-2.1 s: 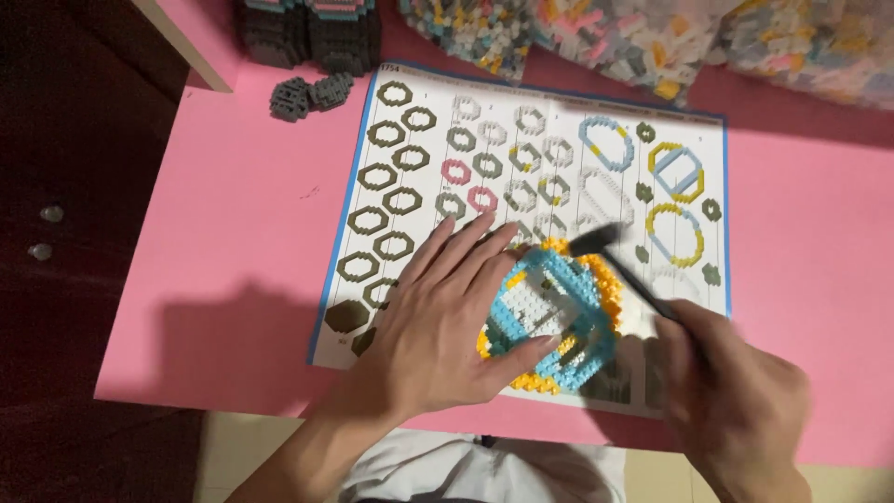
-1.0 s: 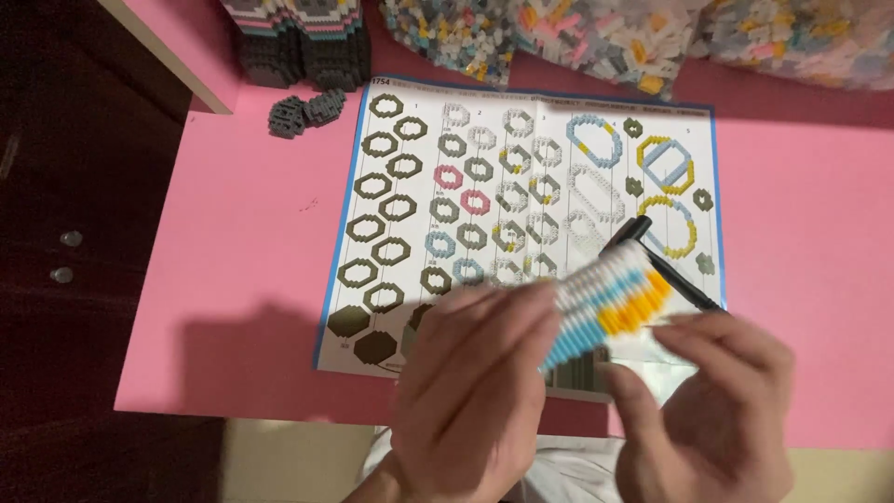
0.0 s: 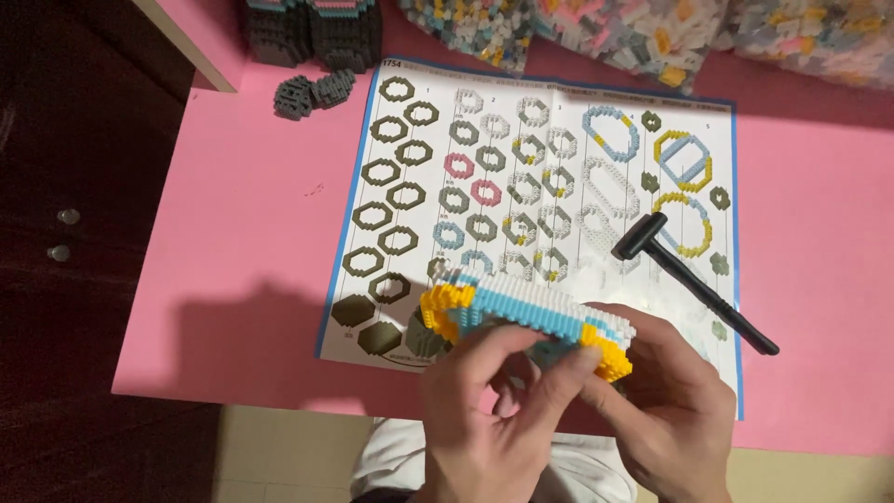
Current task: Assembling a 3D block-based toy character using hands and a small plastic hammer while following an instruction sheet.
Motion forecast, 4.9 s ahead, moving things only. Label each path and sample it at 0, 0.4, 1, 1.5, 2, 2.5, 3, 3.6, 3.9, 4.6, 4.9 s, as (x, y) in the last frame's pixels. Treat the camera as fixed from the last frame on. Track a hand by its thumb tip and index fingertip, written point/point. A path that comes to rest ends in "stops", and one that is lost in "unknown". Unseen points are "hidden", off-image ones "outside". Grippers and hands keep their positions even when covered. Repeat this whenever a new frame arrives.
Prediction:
blue, yellow and white block assembly: (531, 319) (514, 317) (523, 307) (529, 309) (520, 275) (524, 280) (538, 273) (556, 274) (558, 293) (572, 385) (571, 413)
left hand: (591, 361)/(545, 353) (558, 321)/(547, 356) (606, 353)/(576, 329) (601, 346)/(596, 330) (589, 330)/(576, 318) (580, 336)/(569, 336) (670, 374)/(595, 322) (628, 354)/(609, 304) (610, 373)/(586, 331) (565, 394)/(549, 300) (535, 321)/(529, 359)
right hand: (576, 378)/(597, 316) (609, 370)/(579, 307) (635, 350)/(603, 302) (652, 355)/(618, 303) (607, 349)/(629, 282) (584, 361)/(583, 315) (610, 337)/(592, 300) (628, 349)/(648, 297) (621, 358)/(642, 314) (663, 385)/(645, 346) (670, 359)/(626, 340)

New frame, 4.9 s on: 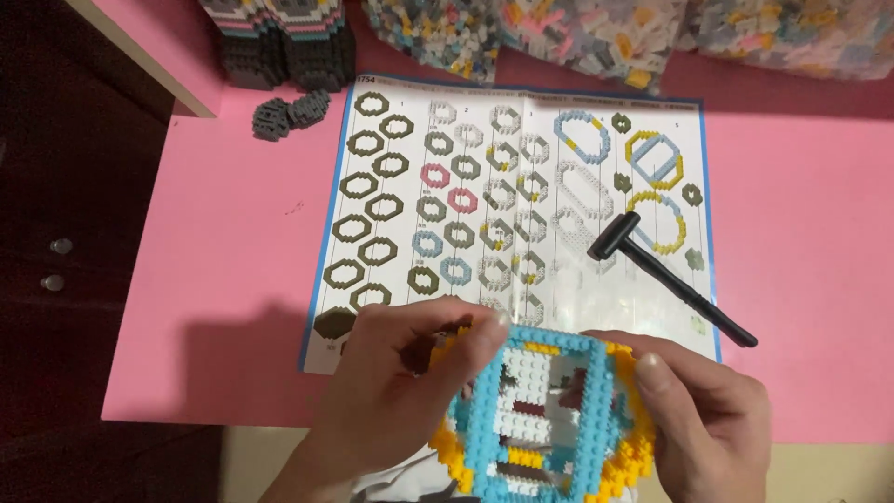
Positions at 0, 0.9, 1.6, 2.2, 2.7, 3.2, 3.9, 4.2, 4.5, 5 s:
blue, yellow and white block assembly: (542, 414) (544, 411) (540, 413) (550, 419) (510, 318) (524, 307) (536, 310) stops
small black plastic hammer: (668, 277) (668, 277) (668, 277) (668, 277) (668, 277) (717, 257) (619, 298) (629, 289) (623, 300) (626, 297)
left hand: (499, 325)/(498, 362) (476, 327)/(503, 347) (461, 321)/(495, 338) (476, 331)/(472, 388) (456, 254)/(434, 291) (558, 382)/(506, 224) (576, 374)/(517, 224) stops
right hand: (638, 356)/(598, 340) (589, 378)/(563, 346) (582, 392)/(559, 357) (600, 389)/(561, 369) (693, 313)/(708, 267) (764, 316)/(765, 314) (659, 353)/(663, 337) (672, 355)/(693, 381) (671, 367)/(690, 390) (666, 368)/(683, 394)

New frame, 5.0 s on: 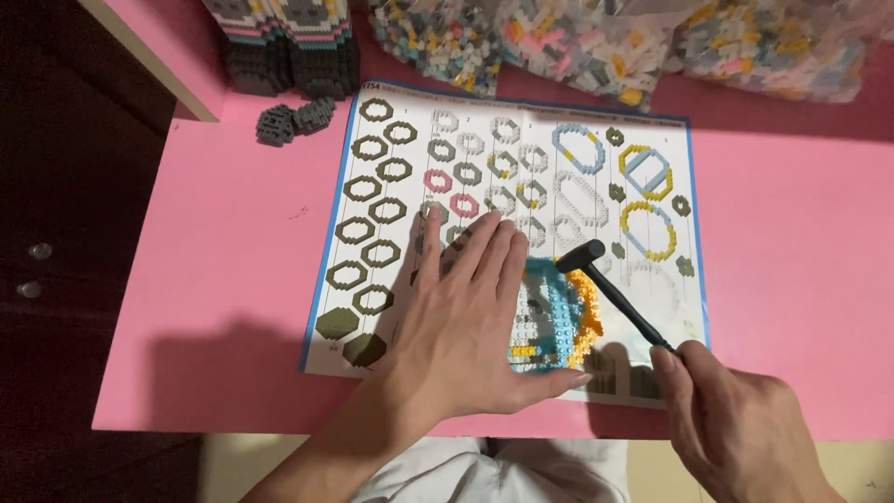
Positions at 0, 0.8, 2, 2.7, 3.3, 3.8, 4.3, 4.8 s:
blue, yellow and white block assembly: (539, 316) (552, 337) (566, 342) (560, 343) (564, 333) stops
small black plastic hammer: (623, 303) (690, 315) (705, 349) (690, 357) (703, 365) (661, 359) (807, 423) (637, 339)
left hand: (582, 379)/(519, 234) (566, 424)/(536, 272) (565, 424)/(547, 280) (577, 419)/(541, 279) (564, 414)/(536, 276) (561, 409)/(541, 272) (580, 405)/(543, 272) (575, 416)/(546, 270)
right hand: (664, 371)/(680, 397) (728, 381)/(736, 436) (676, 397)/(685, 433) (692, 473)/(725, 467) (697, 421)/(708, 449) (673, 401)/(663, 416) (676, 419)/(662, 409) (668, 411)/(651, 439)

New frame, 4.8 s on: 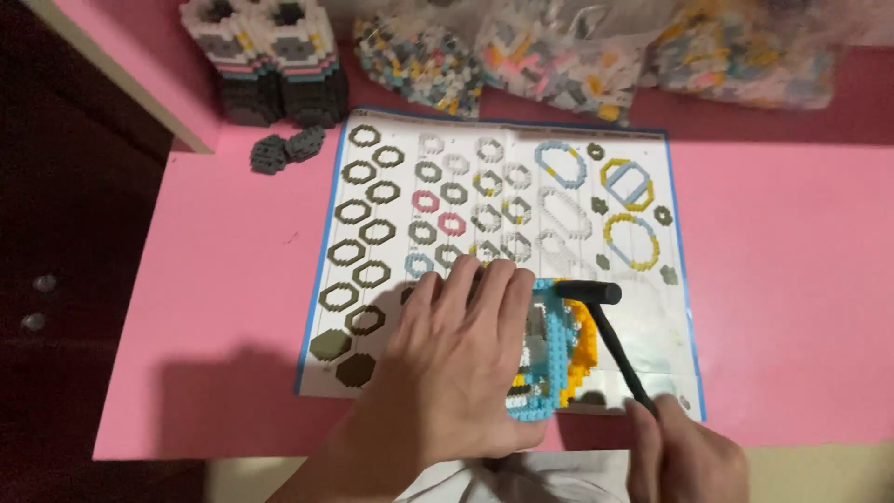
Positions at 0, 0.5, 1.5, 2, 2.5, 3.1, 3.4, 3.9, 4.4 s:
blue, yellow and white block assembly: (539, 348) (554, 355) (497, 441) (513, 447) (513, 446) (548, 400) (548, 400) (534, 369) (544, 396)
small black plastic hammer: (616, 349) (672, 292) (647, 309) stops
left hand: (559, 428)/(523, 286) (546, 344)/(534, 330) (521, 466)/(534, 467) (522, 407)/(550, 461) (562, 483)/(548, 461) (559, 427)/(569, 397) (554, 408)/(567, 375) (589, 452)/(513, 289) (517, 391)/(506, 318)
right hand: (652, 419)/(637, 447) (707, 352)/(723, 385) (603, 464)/(597, 474) outside/(583, 437) outside/(594, 481) (571, 452)/(607, 357) (584, 434)/(605, 355) (561, 389)/(572, 300) (595, 361)/(561, 329)

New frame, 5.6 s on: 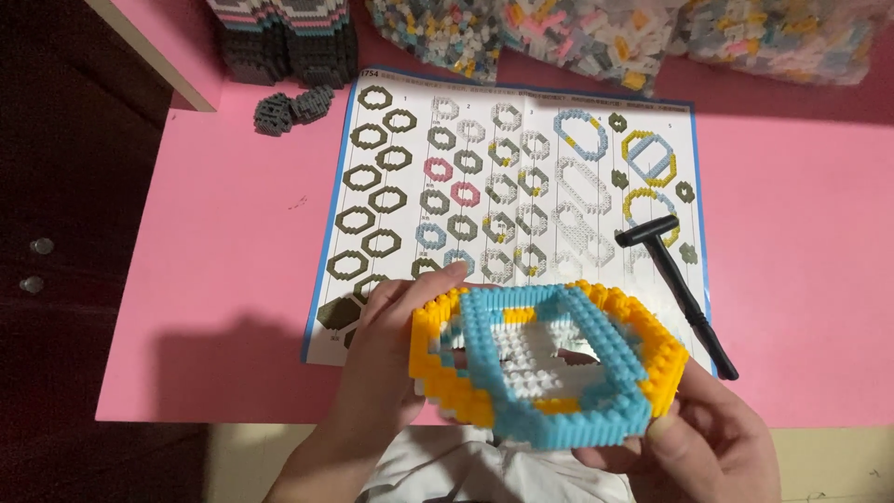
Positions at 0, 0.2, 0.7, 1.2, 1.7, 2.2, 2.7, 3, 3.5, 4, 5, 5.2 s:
blue, yellow and white block assembly: (545, 363) (541, 357) (546, 348) (538, 346) (545, 349) (546, 352) (543, 358) (543, 349) (558, 347) (571, 357) (573, 389) (571, 388)
left hand: (445, 345)/(464, 269) (426, 365)/(464, 277) (448, 385)/(466, 278) (431, 368)/(465, 281) (453, 361)/(468, 282) (445, 354)/(469, 276) (450, 352)/(473, 289) (460, 343)/(476, 286) (487, 297)/(511, 294) (528, 353)/(529, 283) (585, 386)/(549, 370) (574, 380)/(545, 346)
right hand: (646, 416)/(634, 342) (617, 413)/(638, 336) (619, 398)/(644, 333) (604, 399)/(641, 334) (604, 400)/(651, 339) (594, 390)/(639, 336) (602, 393)/(645, 339) (613, 393)/(655, 344) (639, 381)/(657, 311) (620, 379)/(614, 327) (596, 420)/(610, 356) (585, 406)/(599, 352)

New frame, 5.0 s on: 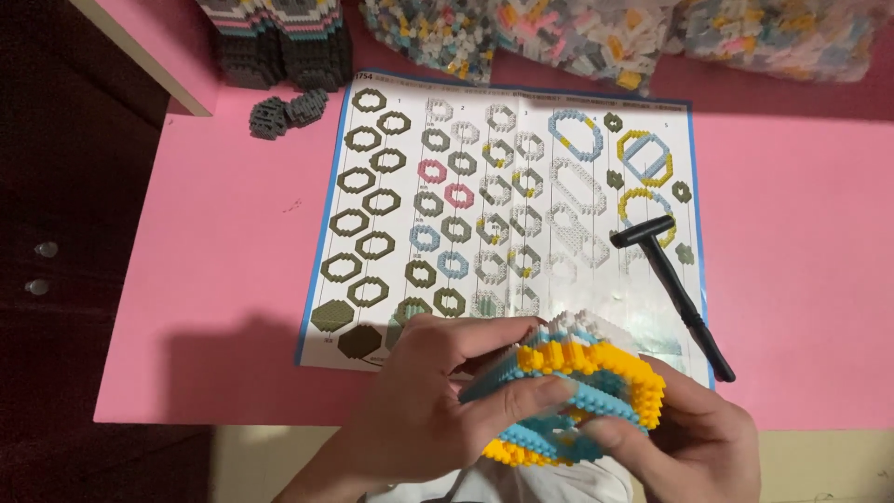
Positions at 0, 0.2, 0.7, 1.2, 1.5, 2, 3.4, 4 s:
blue, yellow and white block assembly: (564, 390) (563, 390) (577, 398) (586, 407) (593, 400) (605, 407) (599, 393) (604, 387)
left hand: (572, 388)/(539, 372) (562, 382)/(534, 347) (586, 416)/(559, 346) (612, 440)/(539, 410) (617, 454)/(575, 400) (615, 461)/(597, 360) (605, 392)/(588, 301) (607, 372)/(589, 309)
right hand: (590, 421)/(604, 356) (578, 407)/(593, 353) (591, 393)/(598, 354) (579, 405)/(594, 355) (586, 406)/(598, 361) (591, 408)/(610, 363) (598, 385)/(610, 341) (600, 375)/(618, 340)

